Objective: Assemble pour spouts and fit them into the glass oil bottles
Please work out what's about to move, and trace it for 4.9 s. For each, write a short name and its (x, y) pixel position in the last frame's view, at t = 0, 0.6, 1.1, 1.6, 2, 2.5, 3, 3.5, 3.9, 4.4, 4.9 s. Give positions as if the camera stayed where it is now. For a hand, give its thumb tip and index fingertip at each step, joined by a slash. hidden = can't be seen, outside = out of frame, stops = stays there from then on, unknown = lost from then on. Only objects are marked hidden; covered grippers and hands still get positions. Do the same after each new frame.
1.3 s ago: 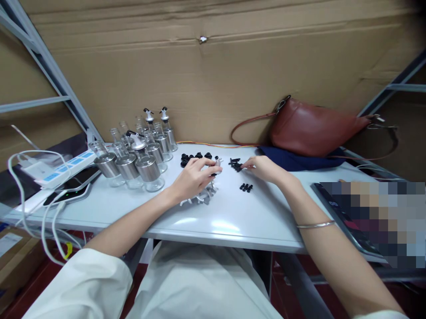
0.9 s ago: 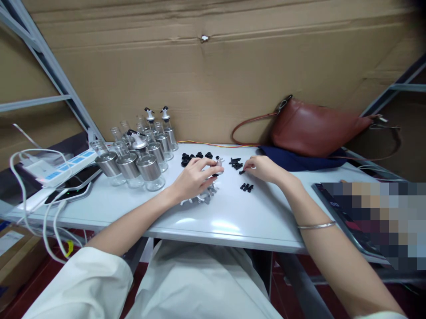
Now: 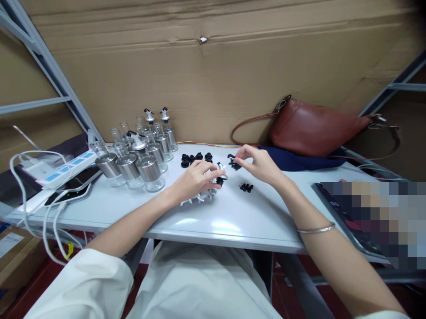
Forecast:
silver pour spout with black stopper: (221, 174) (220, 171) (219, 168) (218, 166) (219, 167) (219, 166) (219, 166) (217, 164) (218, 165) (217, 166) (218, 162)
black spout lever cap: (232, 157) (221, 158) (222, 156) (221, 156) (222, 155) (222, 155) (222, 155) (219, 154) (219, 156) (216, 157) (211, 154)
left hand: (220, 185)/(223, 174) (219, 182)/(222, 171) (217, 179)/(222, 169) (216, 176)/(221, 167) (216, 178)/(222, 170) (216, 179)/(220, 168) (216, 180)/(221, 167) (215, 177)/(220, 165) (217, 179)/(219, 167) (215, 179)/(217, 166) (211, 166)/(214, 161)
right hand: (236, 160)/(237, 161) (226, 161)/(232, 165) (225, 162)/(230, 164) (225, 164)/(230, 166) (227, 161)/(230, 163) (226, 163)/(229, 164) (226, 162)/(230, 163) (222, 170)/(223, 156) (220, 174)/(222, 161) (220, 172)/(222, 165) (224, 166)/(222, 159)

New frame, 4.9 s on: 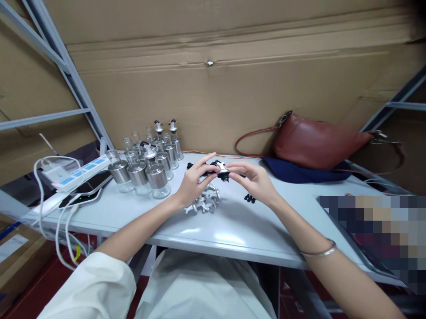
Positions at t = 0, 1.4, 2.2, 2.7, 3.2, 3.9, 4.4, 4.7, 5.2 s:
silver pour spout with black stopper: (223, 171) (223, 172) (228, 171) (230, 169) (235, 167) (247, 163) (237, 176) stops
black spout lever cap: (217, 164) (224, 164) (232, 161) (231, 158) (239, 157) (249, 150) (243, 158) stops
glass oil bottle with steel sleeve: (138, 176) (138, 176) (138, 176) (140, 173) (184, 208) (228, 209) (228, 214) stops
left hand: (216, 175)/(219, 170) (220, 182)/(221, 171) (189, 160)/(197, 151) (138, 157)/(131, 145) (196, 197)/(175, 164) (240, 195)/(218, 157) (242, 198)/(236, 165) (243, 202)/(235, 165) (241, 200)/(227, 169)
right hand: (229, 175)/(227, 168) (224, 178)/(226, 172) (225, 182)/(231, 173) (232, 178)/(222, 169) (232, 175)/(229, 165) (243, 174)/(241, 158) (237, 196)/(229, 172) (235, 192)/(229, 173) (229, 196)/(229, 170)

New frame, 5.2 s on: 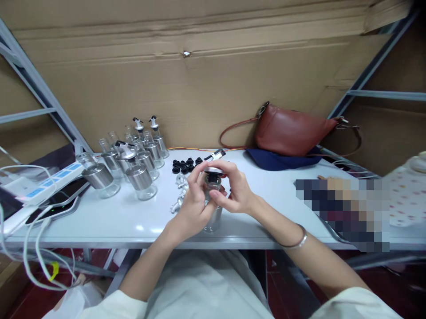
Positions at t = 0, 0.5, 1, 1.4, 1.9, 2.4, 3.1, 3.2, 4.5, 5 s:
silver pour spout with black stopper: (214, 170) (213, 171) (213, 171) (213, 172) (212, 171) (212, 171) (213, 177) (213, 177) (101, 156) (85, 151)
black spout lever cap: (218, 153) (217, 153) (217, 154) (216, 154) (216, 153) (216, 154) (216, 161) (217, 161) (94, 136) (79, 140)
glass oil bottle with steel sleeve: (212, 211) (211, 213) (211, 212) (211, 213) (209, 212) (210, 212) (210, 213) (210, 213) (128, 195) (111, 178)
left hand: (222, 194)/(206, 165) (223, 194)/(208, 172) (221, 194)/(208, 171) (222, 194)/(208, 172) (220, 192)/(209, 174) (222, 192)/(208, 173) (222, 191)/(204, 181) (224, 192)/(204, 182) (124, 169)/(84, 166) (101, 157)/(77, 157)
right hand: (210, 192)/(208, 165) (213, 190)/(211, 169) (215, 190)/(211, 169) (214, 190)/(210, 170) (215, 189)/(209, 173) (213, 189)/(208, 171) (214, 187)/(206, 181) (213, 188)/(206, 182) (231, 178)/(230, 165) (224, 174)/(215, 178)

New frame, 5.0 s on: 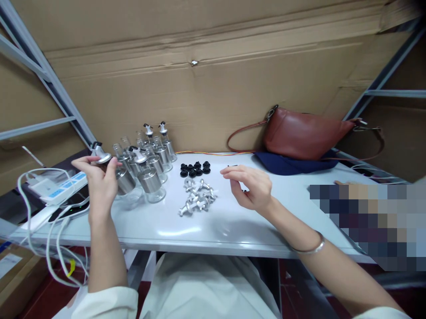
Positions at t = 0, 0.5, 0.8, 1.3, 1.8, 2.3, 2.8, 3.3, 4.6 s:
silver pour spout with black stopper: (102, 156) (117, 159) stops
black spout lever cap: (97, 145) (113, 149) stops
silver pour spout: (210, 189) (210, 189) (210, 189) (210, 189) (210, 189) (210, 194) (208, 188) (208, 172) (209, 181)
left hand: (115, 161)/(95, 161) (125, 167)/(109, 161) (170, 160)/(167, 157) (208, 179)/(208, 181) (207, 182)/(207, 184) (203, 178)/(204, 181) (200, 169)/(201, 168) (202, 166)/(202, 170) (209, 176)/(207, 175)
right hand: (233, 178)/(224, 182) (233, 179)/(224, 182) (235, 174)/(225, 177) (216, 183)/(211, 183) (222, 192)/(214, 192) (219, 192)/(216, 195) (219, 185)/(217, 188) (219, 172)/(223, 177) (212, 183)/(212, 179)

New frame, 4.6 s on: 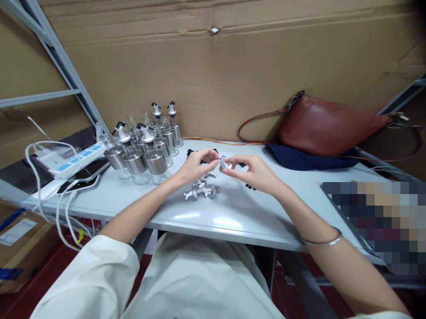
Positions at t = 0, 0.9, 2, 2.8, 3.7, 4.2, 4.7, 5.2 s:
silver pour spout: (224, 165) (225, 168) (225, 174) stops
left hand: (219, 162)/(217, 162) (219, 166)/(217, 165) (220, 171)/(218, 170) stops
right hand: (222, 170)/(221, 166) (237, 161)/(234, 166) (246, 176)/(244, 180) (229, 166)/(230, 167) (228, 165)/(227, 167) (230, 164)/(227, 165) (228, 165)/(229, 166) (229, 168)/(230, 167)

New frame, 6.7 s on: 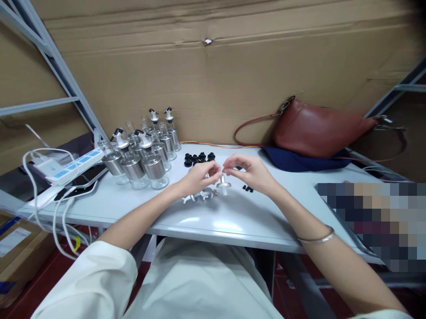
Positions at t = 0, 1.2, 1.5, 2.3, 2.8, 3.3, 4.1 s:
silver pour spout: (223, 181) (223, 167) (221, 163) (223, 169) (231, 156) (236, 152) (234, 153)
left hand: (223, 174)/(219, 177) (219, 169)/(218, 167) (216, 162)/(215, 163) (218, 166)/(217, 169) (203, 157)/(205, 157) (193, 159)/(196, 161) (196, 158)/(196, 160)
right hand: (224, 171)/(225, 170) (228, 161)/(230, 157) (229, 163)/(218, 157) (225, 167)/(226, 166) (231, 157)/(237, 156) (235, 153)/(241, 151) (234, 154)/(240, 152)

